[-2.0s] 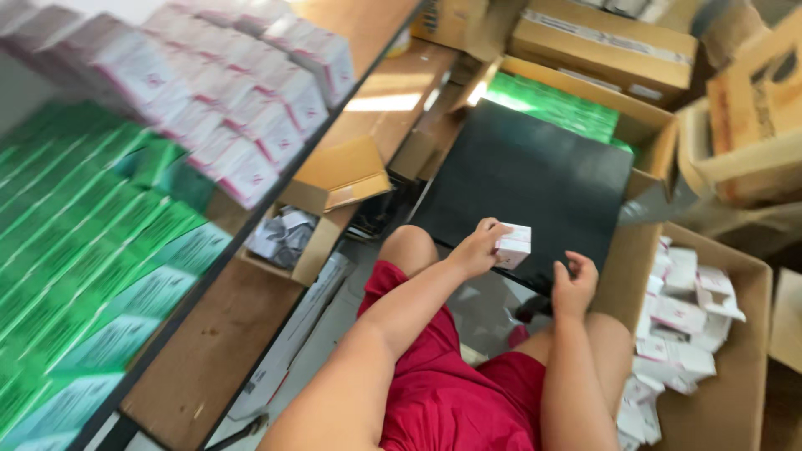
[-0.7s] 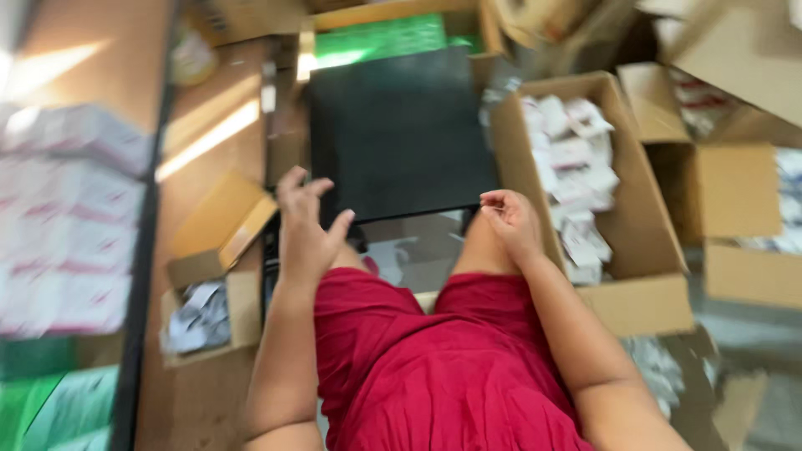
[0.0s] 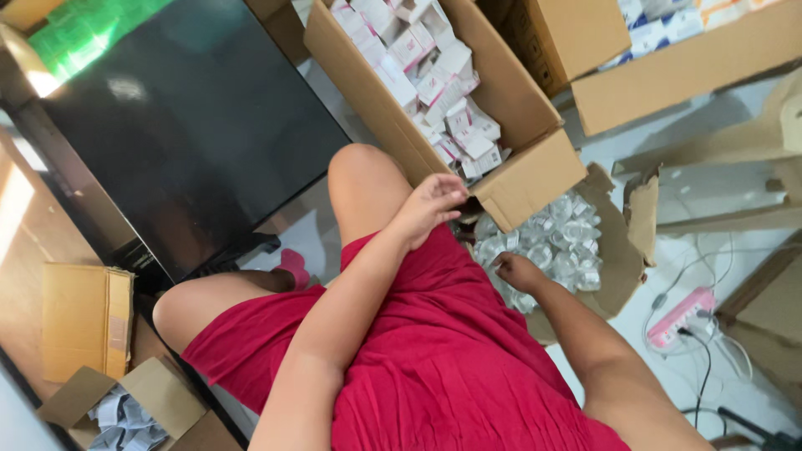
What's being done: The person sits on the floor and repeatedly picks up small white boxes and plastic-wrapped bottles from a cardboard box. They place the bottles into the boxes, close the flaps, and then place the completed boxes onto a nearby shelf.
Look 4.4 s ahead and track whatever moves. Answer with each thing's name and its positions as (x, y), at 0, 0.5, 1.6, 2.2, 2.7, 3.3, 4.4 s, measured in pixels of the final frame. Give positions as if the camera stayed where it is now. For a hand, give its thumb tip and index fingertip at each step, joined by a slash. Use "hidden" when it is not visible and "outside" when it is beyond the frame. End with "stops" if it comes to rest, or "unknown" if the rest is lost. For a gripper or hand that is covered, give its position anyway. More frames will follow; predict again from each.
clear plastic-wrapped bottle: hidden hidden (470, 240) (265, 144) (235, 143) (235, 144) (228, 149)
left hand: (460, 189)/(461, 178) (426, 182)/(431, 166) (458, 228)/(451, 177) (290, 135)/(278, 131) (268, 149)/(212, 143) (271, 153)/(213, 142) (257, 210)/(239, 197)
right hand: (494, 271)/(492, 263) (481, 242)/(488, 227) (478, 247)/(476, 244) (388, 194)/(384, 167) (425, 114)/(424, 81) (432, 132)/(432, 131) (309, 162)/(320, 159)

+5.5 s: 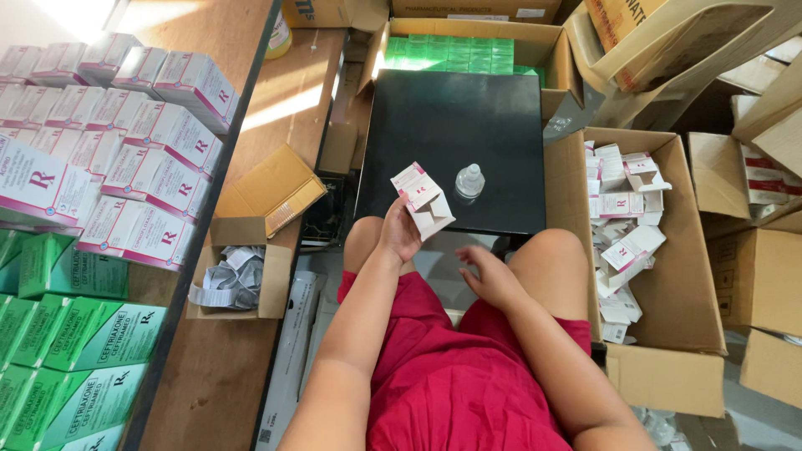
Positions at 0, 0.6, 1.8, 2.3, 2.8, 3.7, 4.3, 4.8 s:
small white and pink medicine box: (424, 200) (432, 203) (439, 198) (439, 198) (453, 222) (449, 220) (438, 192) (453, 197)
clear plastic-wrapped bottle: (469, 183) (469, 183) (469, 183) (469, 183) (469, 183) (469, 183) (473, 177) (483, 159)
left hand: (405, 193)/(426, 190) (428, 209)/(406, 189) (442, 215)/(420, 190) (443, 217)/(424, 192) (442, 223)/(437, 206) (448, 242)/(446, 220) (448, 216)/(414, 174) (452, 224)/(432, 178)
right hand: (462, 271)/(460, 252) (452, 252)/(461, 225) (472, 221)/(472, 215) (468, 222)/(472, 202) (463, 229)/(472, 211) (454, 240)/(453, 227) (475, 187)/(471, 160) (495, 175)/(500, 172)

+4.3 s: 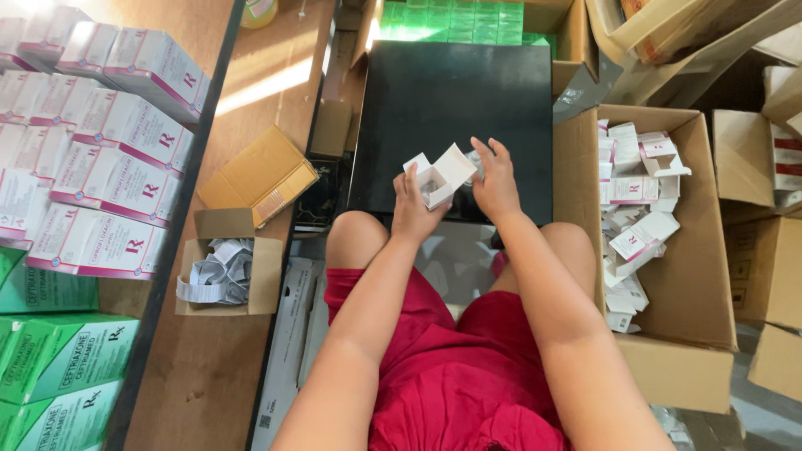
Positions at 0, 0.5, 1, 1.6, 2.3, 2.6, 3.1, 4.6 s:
small white and pink medicine box: (437, 180) (454, 187) (449, 184) (450, 180) (452, 171) (452, 174) (458, 181) (436, 194)
clear plastic-wrapped bottle: (475, 164) (486, 148) (444, 195) hidden hidden hidden hidden hidden
left hand: (447, 206)/(411, 161) (452, 214)/(430, 166) (453, 212)/(427, 168) (452, 209)/(421, 163) (461, 210)/(430, 168) (457, 211)/(428, 168) (450, 207)/(446, 180) (434, 213)/(431, 192)
right hand: (477, 175)/(473, 146) (499, 166)/(506, 164) (448, 200)/(443, 187) (448, 206)/(454, 182) (446, 192)/(446, 183) (448, 189)/(449, 185) (465, 195)/(466, 188) (482, 204)/(478, 190)

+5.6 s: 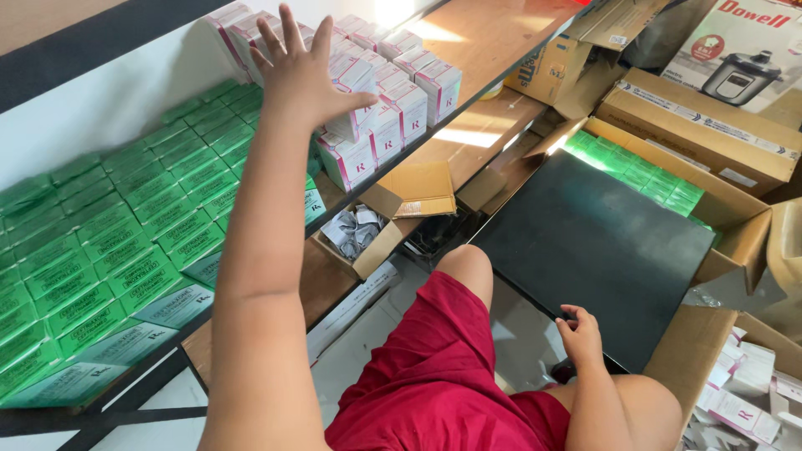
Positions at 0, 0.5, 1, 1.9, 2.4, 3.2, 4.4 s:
small white and pink medicine box: (317, 97) (317, 97) (317, 97) (317, 97) (317, 97) (317, 97) (298, 69)
small white and pink medicine box: (351, 100) (355, 85) (499, 3) (467, 59) (472, 50) stops
left hand: (367, 105)/(327, 19) (361, 105)/(341, 37) (483, 35)/outside (465, 61)/(448, 26) (467, 44)/(449, 27) outside (312, 81)/(291, 26)
right hand: (557, 317)/(563, 305) (549, 308)/(555, 296) (544, 304)/(549, 293) (550, 305)/(553, 298) (554, 303)/(556, 296) stops

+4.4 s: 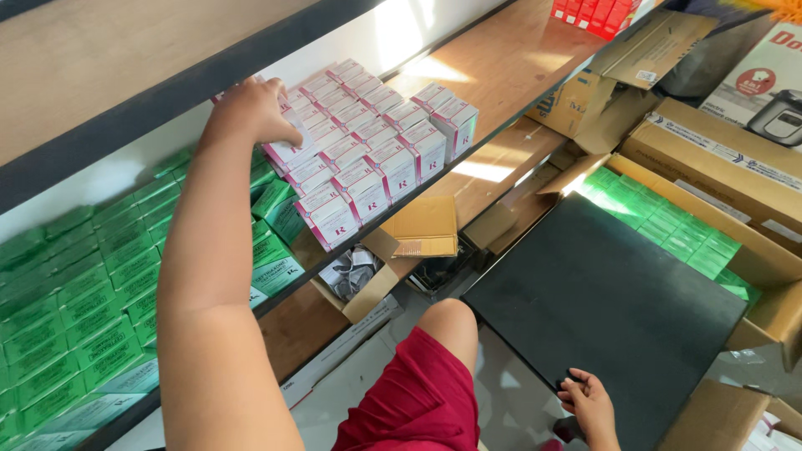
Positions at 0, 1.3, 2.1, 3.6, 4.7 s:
small white and pink medicine box: (220, 95) (220, 95) (383, 4) hidden hidden
left hand: (294, 149)/(277, 95) (348, 76)/(330, 39) outside (606, 241)/(606, 206) outside
right hand: (565, 374)/(568, 365) (578, 378)/(580, 374) (575, 369)/(576, 363) (581, 389)/(586, 376) outside

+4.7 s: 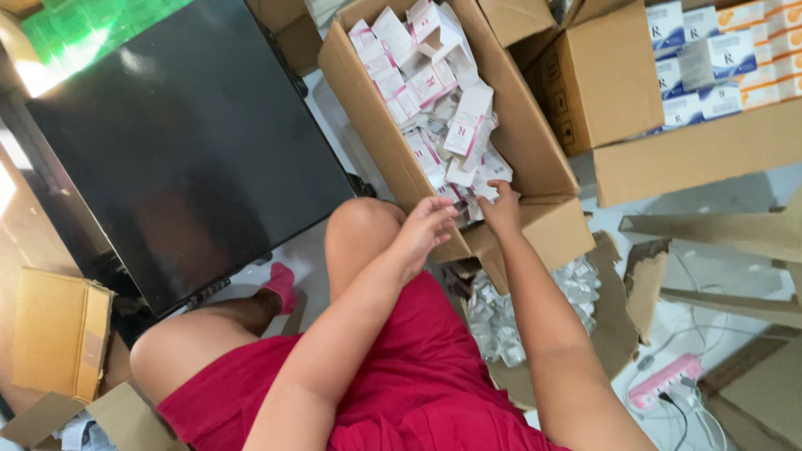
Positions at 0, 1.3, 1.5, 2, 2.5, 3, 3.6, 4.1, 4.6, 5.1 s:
small white and pink medicine box: (489, 190) (513, 187) (510, 151) (258, 300) (254, 268) (240, 267) (219, 263) (214, 267) (228, 260) (253, 252)
left hand: (448, 210)/(450, 203) (464, 212)/(461, 210) (428, 184)/(450, 187) (183, 295)/(243, 257) (239, 294)/(223, 249) (218, 286)/(220, 242) (218, 277)/(213, 247) (221, 281)/(215, 246) (235, 292)/(206, 248) (277, 270)/(221, 275)
right hand: (479, 195)/(490, 181) (502, 186)/(518, 175) (477, 236)/(493, 211) (329, 384)/(310, 379) (290, 265)/(280, 244) (281, 294)/(267, 262) (273, 304)/(274, 290) (271, 298)/(269, 270) (278, 282)/(281, 240) (281, 283)/(276, 234)

